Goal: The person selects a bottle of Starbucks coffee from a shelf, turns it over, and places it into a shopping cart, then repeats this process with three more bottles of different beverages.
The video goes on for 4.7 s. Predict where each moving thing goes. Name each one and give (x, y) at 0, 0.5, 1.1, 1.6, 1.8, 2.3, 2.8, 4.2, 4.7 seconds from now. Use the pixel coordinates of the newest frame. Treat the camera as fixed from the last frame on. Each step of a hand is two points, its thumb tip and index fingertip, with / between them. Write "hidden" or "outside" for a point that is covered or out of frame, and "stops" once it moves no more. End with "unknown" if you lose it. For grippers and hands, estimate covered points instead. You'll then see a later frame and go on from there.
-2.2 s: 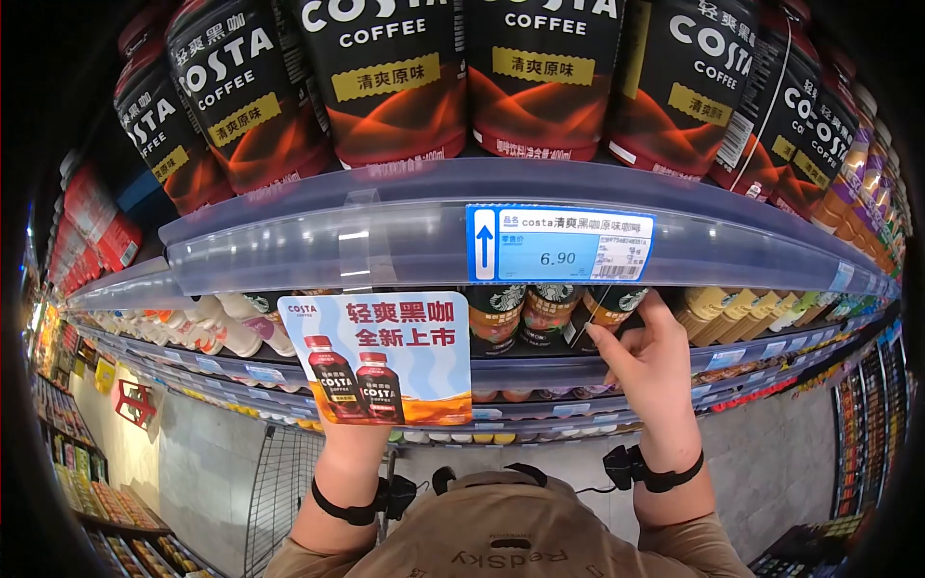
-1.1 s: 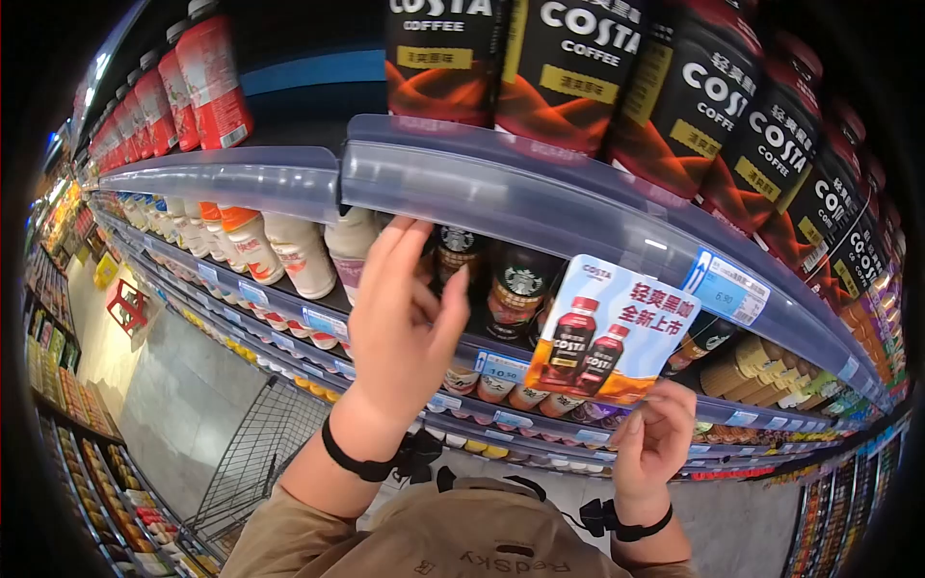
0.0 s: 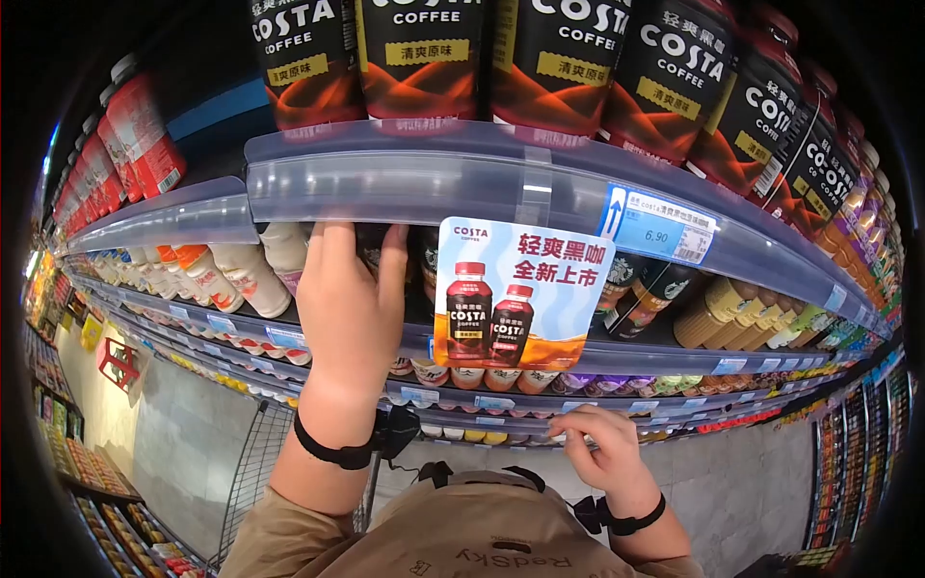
milk coffee bottle with white and red label: (431, 373) (431, 373) (431, 373) (431, 373) (431, 373) (431, 373) (431, 373) (431, 373) (359, 361)
black Starbucks coffee bottle: (373, 257) (355, 255) (335, 267) (336, 264) (344, 262) stops
left hand: (396, 235)/(366, 200) (385, 226)/(355, 206) (352, 269)/(322, 229) (340, 286)/(293, 236) (348, 286)/(304, 230) (320, 326)/(285, 284) (281, 458)/(279, 437) (376, 411)/(360, 369) (396, 366)/(389, 351)
right hand: (567, 428)/(557, 422) (567, 434)/(555, 428) (543, 429)/(531, 424) (508, 425)/(495, 418) (495, 424)/(483, 417) (493, 432)/(478, 423) (528, 450)/(518, 447) (483, 459)/(470, 433) (389, 400)/(389, 345)

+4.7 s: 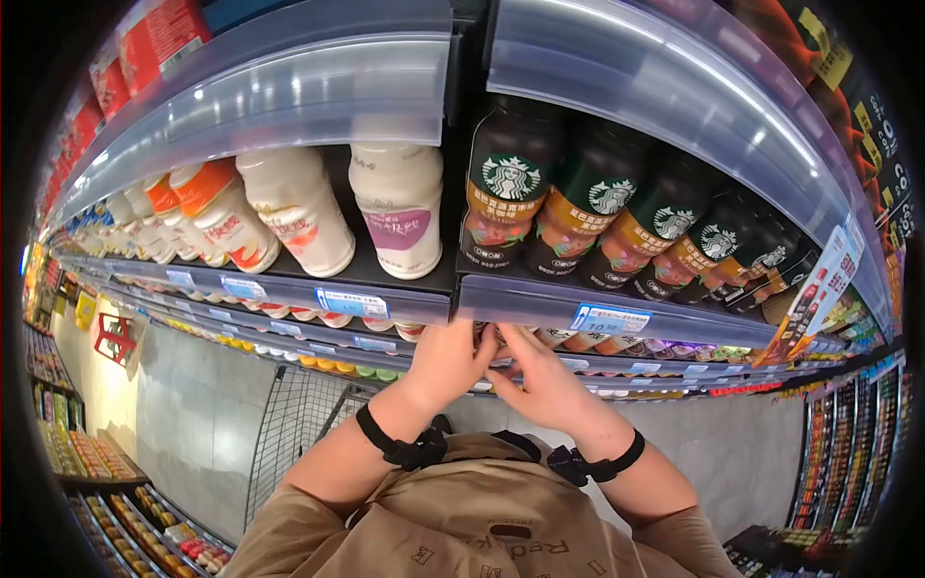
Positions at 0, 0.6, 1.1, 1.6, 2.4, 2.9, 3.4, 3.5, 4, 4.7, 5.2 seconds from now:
milk coffee bottle with white and red label: (487, 338) (482, 341) (498, 353) (479, 384) (579, 496) (557, 524) outside outside outside (341, 563) (372, 526)
left hand: (488, 331)/(480, 312) (474, 363)/(471, 312) (491, 367)/(485, 329) (492, 398)/(488, 366) (558, 517)/(548, 505) (530, 554)/(519, 541) outside outside outside outside (339, 538)/(339, 536)
right hand: (492, 377)/(492, 308) (503, 400)/(497, 332) (521, 410)/(509, 349) (555, 431)/(527, 374) (608, 499)/(576, 487) (583, 511)/(559, 507) outside/(427, 573) outside/(403, 569) outside (320, 548)/(326, 545) (359, 512)/(368, 511)

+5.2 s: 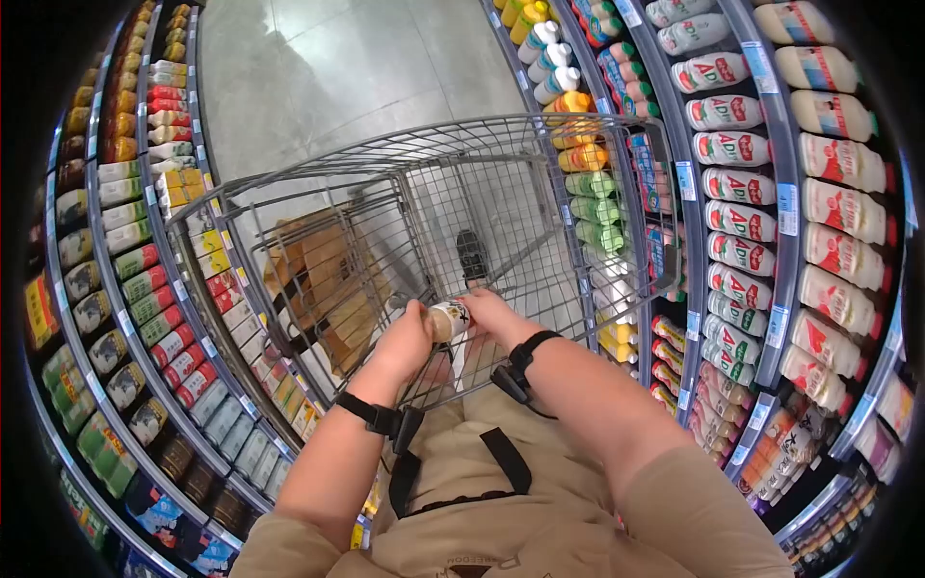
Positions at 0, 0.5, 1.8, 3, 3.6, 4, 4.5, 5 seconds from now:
milk coffee bottle with white and red label: (447, 319) (445, 288) (442, 311) stops
milk coffee bottle with white and red label: (794, 446) (794, 446) (794, 446) (794, 446) (794, 461) (794, 471) (764, 513) (725, 530)
left hand: (431, 320)/(422, 310) (438, 307)/(424, 290) (378, 399)/(378, 378) (757, 485)/(768, 472) (787, 444)/(789, 434) (790, 478)/(803, 463) (772, 531)/(784, 521) (751, 536)/(747, 531)
right hand: (458, 294)/(456, 297) (441, 309)/(434, 311) unknown

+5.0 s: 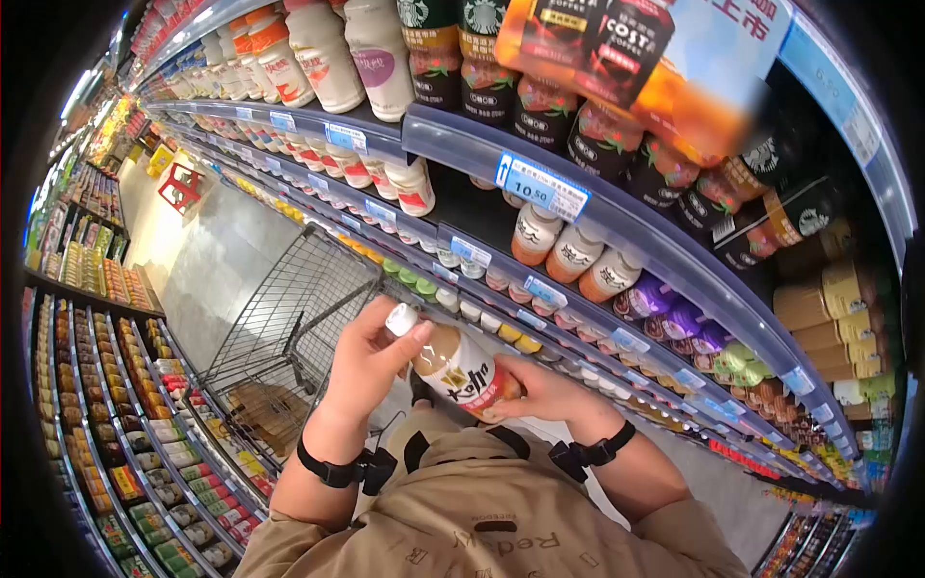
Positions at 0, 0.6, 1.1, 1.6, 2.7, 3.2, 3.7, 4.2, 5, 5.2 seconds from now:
milk coffee bottle with white and red label: (460, 367) (324, 421) (233, 470) (215, 443) (318, 384) (319, 386) (319, 386) (319, 386) hidden hidden
left hand: (430, 333)/(419, 335) (281, 429)/(282, 412) (209, 480)/(206, 471) (209, 445)/(210, 440) (313, 391)/(311, 389) (295, 392)/(297, 393) (237, 425)/(237, 418) (264, 439)/(266, 431) (447, 346)/(452, 322) (472, 318)/(477, 287)
right hand: (488, 414)/(475, 376) (358, 394)/(351, 405) (244, 447)/(255, 448) (238, 428)/(250, 424) (316, 397)/(323, 393) (307, 352)/(315, 355) (308, 352)/(308, 352) (417, 409)/(412, 403) (590, 397)/(582, 378) (589, 388)/(583, 364)

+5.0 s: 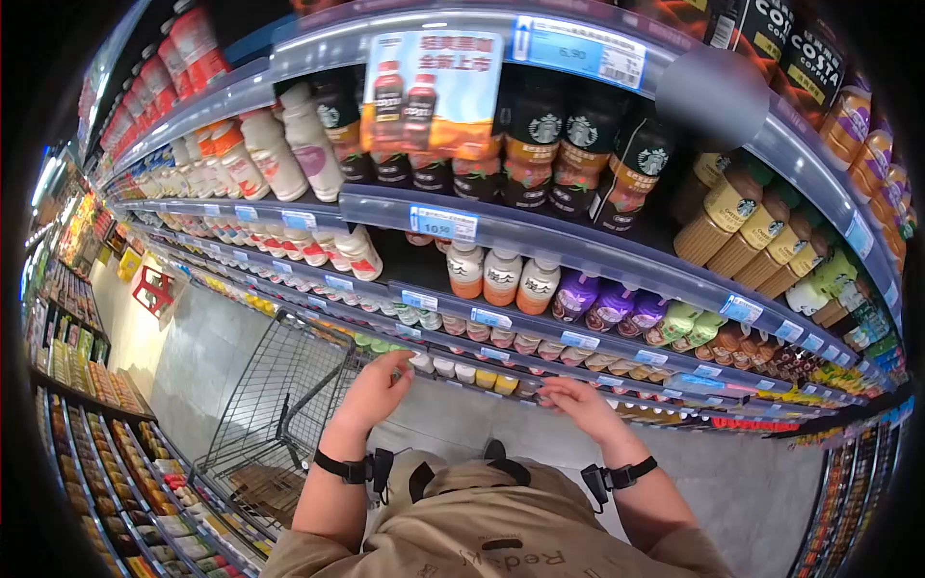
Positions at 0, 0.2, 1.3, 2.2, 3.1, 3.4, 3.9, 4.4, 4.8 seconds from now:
white and orange latte bottle: (464, 270) (464, 270) (439, 289) (425, 421) (226, 482) (220, 482) (258, 452) (290, 450) (292, 446)
left hand: (410, 376)/(411, 356) (425, 346)/(424, 321) (434, 302)/(441, 274) (378, 409)/(376, 400) (201, 500)/(201, 486) (201, 500)/(200, 487) (248, 454)/(248, 454) (292, 452)/(287, 454) (298, 449)/(295, 454)
right hand: (552, 396)/(542, 383) (547, 387)/(537, 368) (473, 331)/(465, 280) (455, 428)/(445, 415) (232, 464)/(237, 459) (222, 456)/(230, 457) (264, 446)/(273, 442) (288, 456)/(295, 453) (290, 453)/(299, 451)

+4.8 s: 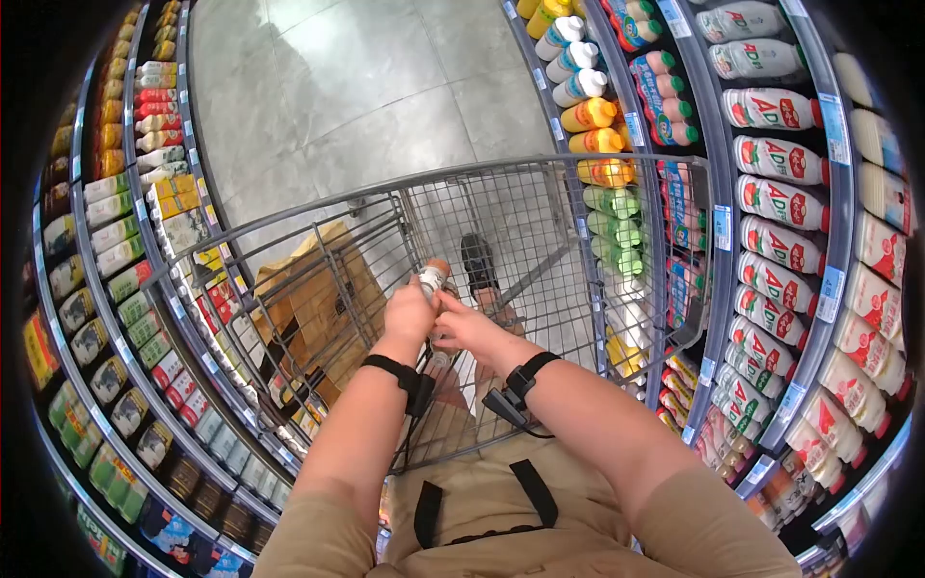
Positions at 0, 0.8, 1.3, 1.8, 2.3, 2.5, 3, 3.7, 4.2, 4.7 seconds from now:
white and orange latte bottle: (432, 279) (427, 299) stops
white and orange latte bottle: (760, 526) (760, 526) (760, 526) (760, 526) (760, 526) (760, 526) (760, 526) (728, 547) (702, 561) (675, 573)
left hand: (439, 296)/(417, 281) (357, 393)/(349, 372) (408, 509)/(411, 487) (581, 549)/(595, 529) (697, 540)/(707, 528) (721, 548)/(731, 538) (764, 539)/(773, 532) (752, 564)/(767, 559) (728, 573)/(733, 565) outside
right hand: (437, 319)/(436, 295) (594, 405)/(585, 370) (612, 517)/(609, 501) (639, 543)/(640, 530) (661, 556)/(663, 546) (670, 554)/(672, 544) (729, 567)/(746, 555) (732, 566)/(759, 547) outside/(698, 563) outside/(670, 574)

